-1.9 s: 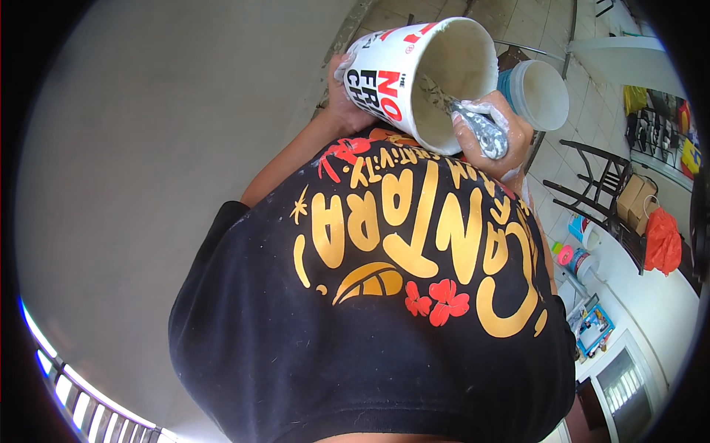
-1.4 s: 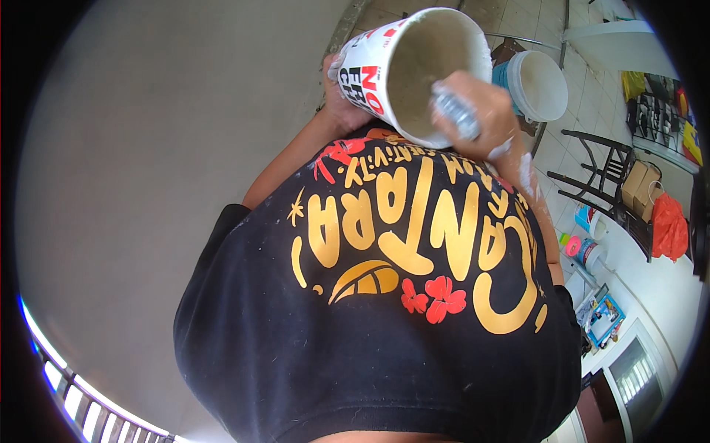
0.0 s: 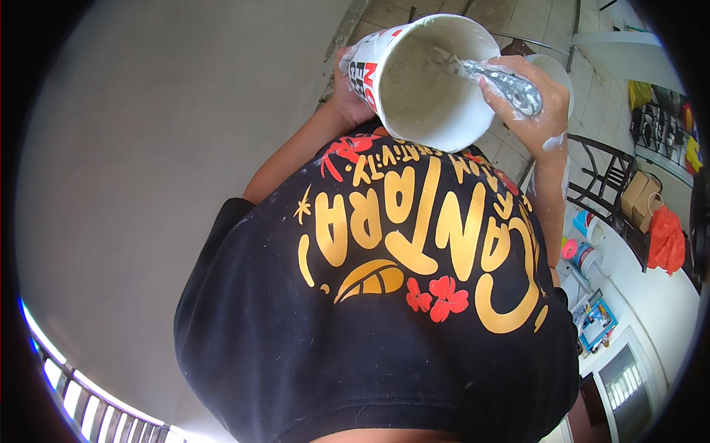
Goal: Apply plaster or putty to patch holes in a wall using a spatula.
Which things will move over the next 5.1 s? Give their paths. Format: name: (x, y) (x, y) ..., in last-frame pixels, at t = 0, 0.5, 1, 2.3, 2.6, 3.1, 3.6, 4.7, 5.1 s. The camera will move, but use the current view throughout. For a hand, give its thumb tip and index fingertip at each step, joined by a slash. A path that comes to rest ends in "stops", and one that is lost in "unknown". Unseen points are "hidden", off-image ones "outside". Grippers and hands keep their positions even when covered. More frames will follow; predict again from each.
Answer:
white printed paper bucket: (424, 81) (425, 76) (422, 72) (420, 76) (419, 73) (421, 71) (420, 70) (505, 155) (502, 169)
plaster-covered putty knife: (486, 76) (480, 87) (468, 90) (453, 88) (476, 62) (462, 90) (452, 94) (550, 237) (530, 211)
left hand: (348, 45)/(400, 42) (349, 44)/(396, 41) (346, 38)/(396, 38) (343, 40)/(392, 38) (338, 42)/(385, 33) (345, 40)/(393, 36) (341, 36)/(390, 32) (504, 97)/(520, 127) (508, 117)/(519, 148)
right hand: (485, 86)/(490, 67) (468, 96)/(472, 78) (459, 96)/(461, 82) (463, 88)/(466, 71) (479, 76)/(482, 54) (457, 95)/(458, 82) (439, 95)/(445, 81) (564, 254)/(562, 254) (528, 212)/(541, 218)

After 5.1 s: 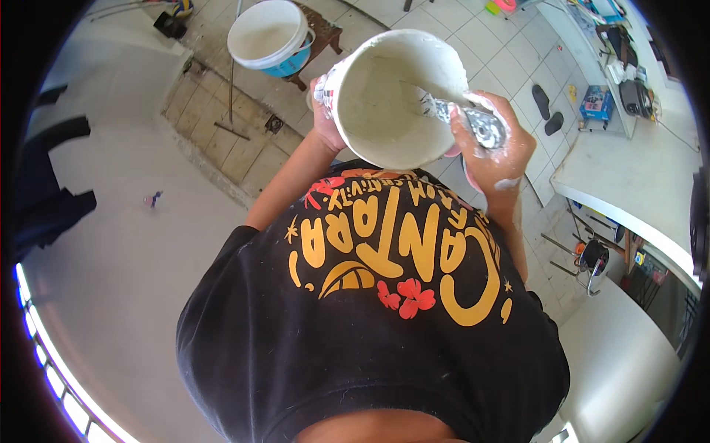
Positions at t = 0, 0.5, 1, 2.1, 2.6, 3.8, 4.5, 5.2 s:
white printed paper bucket: (395, 100) (399, 88) (324, 17) (265, 27) (273, 14) (293, 2) outside outside
plaster-covered putty knife: (457, 113) (458, 78) outside (276, 21) outside outside outside outside
translucent plastic bag: hidden hidden hidden (288, 5) outside outside outside outside
left hand: (326, 76)/(371, 69) (337, 59)/(378, 55) (262, 30)/(291, 11) (246, 35)/(249, 37) (238, 44)/(240, 34) (280, 52)/(273, 27) (287, 27)/(283, 13) (284, 32)/(279, 10)
right hand: (457, 116)/(474, 97) (477, 73)/(488, 58) outside (292, 3)/(288, 0) outside outside outside outside

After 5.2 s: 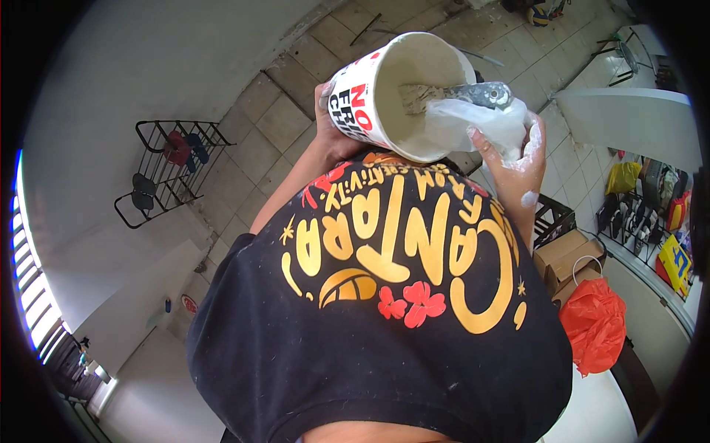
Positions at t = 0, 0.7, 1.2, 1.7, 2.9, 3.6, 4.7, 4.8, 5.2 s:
white printed paper bucket: (399, 96) (395, 96) (398, 98) (400, 96) (396, 101) (396, 104) (401, 106) (403, 102) (412, 88)
plaster-covered putty knife: (459, 96) (479, 97) (492, 97) (482, 96) (472, 102) (465, 100) (463, 107) (467, 104) (484, 84)
translucent plastic bag: (475, 123) (446, 98) (449, 108) (443, 108) (445, 131) (446, 134) (443, 125) (451, 125) (494, 113)
left hand: (325, 80)/(370, 76) (320, 83)/(368, 77) (326, 80)/(373, 75) (325, 78)/(373, 75) (323, 84)/(367, 78) (321, 85)/(365, 77) (328, 87)/(375, 81) (328, 84)/(375, 78) (341, 71)/(389, 70)
right hand: (475, 134)/(512, 112) (441, 119)/(465, 83) (454, 123)/(474, 98) (459, 125)/(469, 104) (472, 157)/(464, 139) (471, 165)/(466, 147) (449, 144)/(455, 123) (460, 141)/(469, 124) (496, 129)/(503, 120)

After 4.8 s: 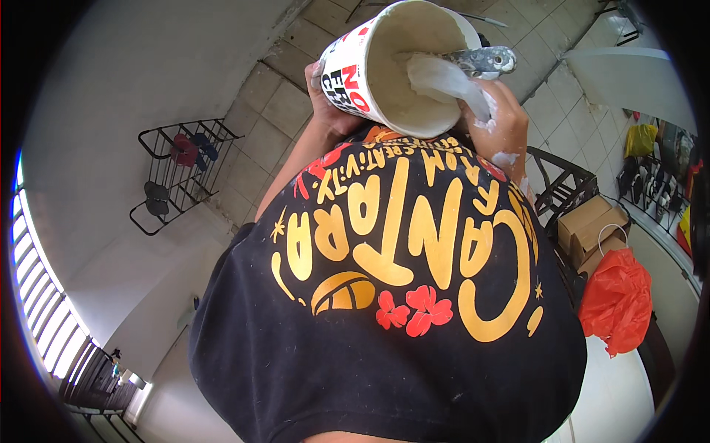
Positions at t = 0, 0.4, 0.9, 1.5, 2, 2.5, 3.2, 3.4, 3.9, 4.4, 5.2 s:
white printed paper bucket: (396, 69) (404, 53) (428, 50) (455, 44) (434, 37) (376, 60) (372, 72) (385, 59) (444, 46) (404, 43) (384, 62)
plaster-covered putty knife: (466, 62) (481, 40) (488, 54) (507, 52) (482, 28) (417, 41) (403, 60) (425, 45) (533, 34) (518, 29) (492, 74)
translucent plastic bag: (448, 83) (495, 64) (505, 80) (552, 80) (548, 71) (490, 84) (484, 79) (484, 79) hidden hidden hidden
left hand: (312, 61)/(362, 47) (324, 46)/(377, 38) (345, 29)/(402, 27) (390, 20)/(432, 23) (379, 27)/(418, 23) (359, 54)/(392, 44) (372, 68)/(396, 64) (371, 51)/(396, 45) (342, 27)/(373, 11) (292, 45)/(326, 21) (274, 68)/(315, 33)
right hand: (463, 101)/(470, 81) (501, 85)/(507, 75) (499, 99)/(516, 79) (535, 98)/(547, 82) (555, 80)/(557, 70) (489, 92)/(497, 91) (487, 96)/(499, 90) (511, 93)/(522, 91) (545, 35)/(556, 26) (529, 29)/(549, 25) (508, 69)/(531, 66)

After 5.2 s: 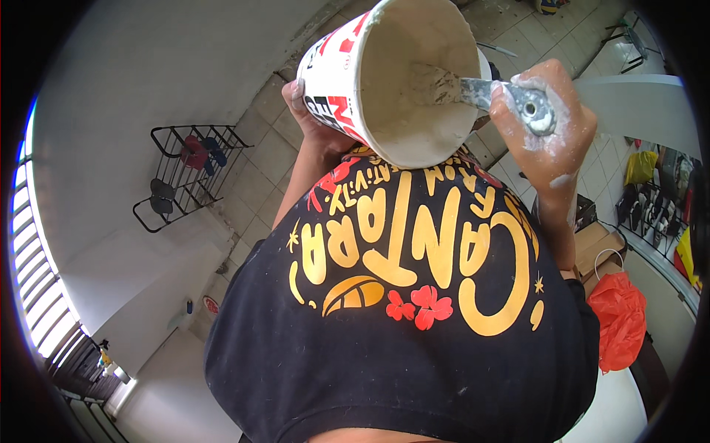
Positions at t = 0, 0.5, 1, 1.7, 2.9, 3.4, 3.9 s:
plaster-covered putty knife: (483, 94) (456, 94) (472, 103) (454, 127) (477, 93) (444, 118) (444, 120)
right hand: (497, 90)/(518, 86) (464, 106)/(481, 86) (470, 119)/(484, 106) (457, 148)/(471, 132) (482, 118)/(493, 98) (458, 139)/(469, 121) (451, 138)/(460, 114)

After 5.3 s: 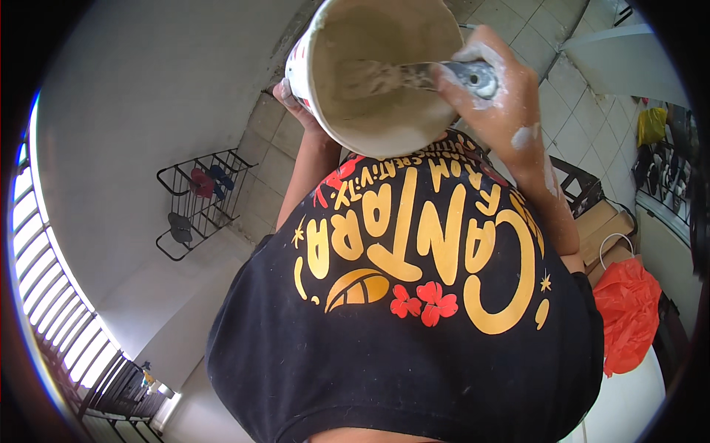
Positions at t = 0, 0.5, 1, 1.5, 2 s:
white printed paper bucket: (377, 74) (395, 61) (429, 68) (455, 109) (466, 197)
plaster-covered putty knife: (424, 76) (454, 93) (503, 82) (499, 161) (433, 267)
left hand: (270, 81)/(322, 36) (297, 67)/(337, 35) (336, 36)/(379, 21) (403, 34)/(451, 49) (449, 119)/(482, 154)
right hand: (437, 74)/(462, 69) (465, 113)/(479, 91) (506, 105)/(528, 96) (497, 180)/(521, 187) (428, 262)/(441, 276)

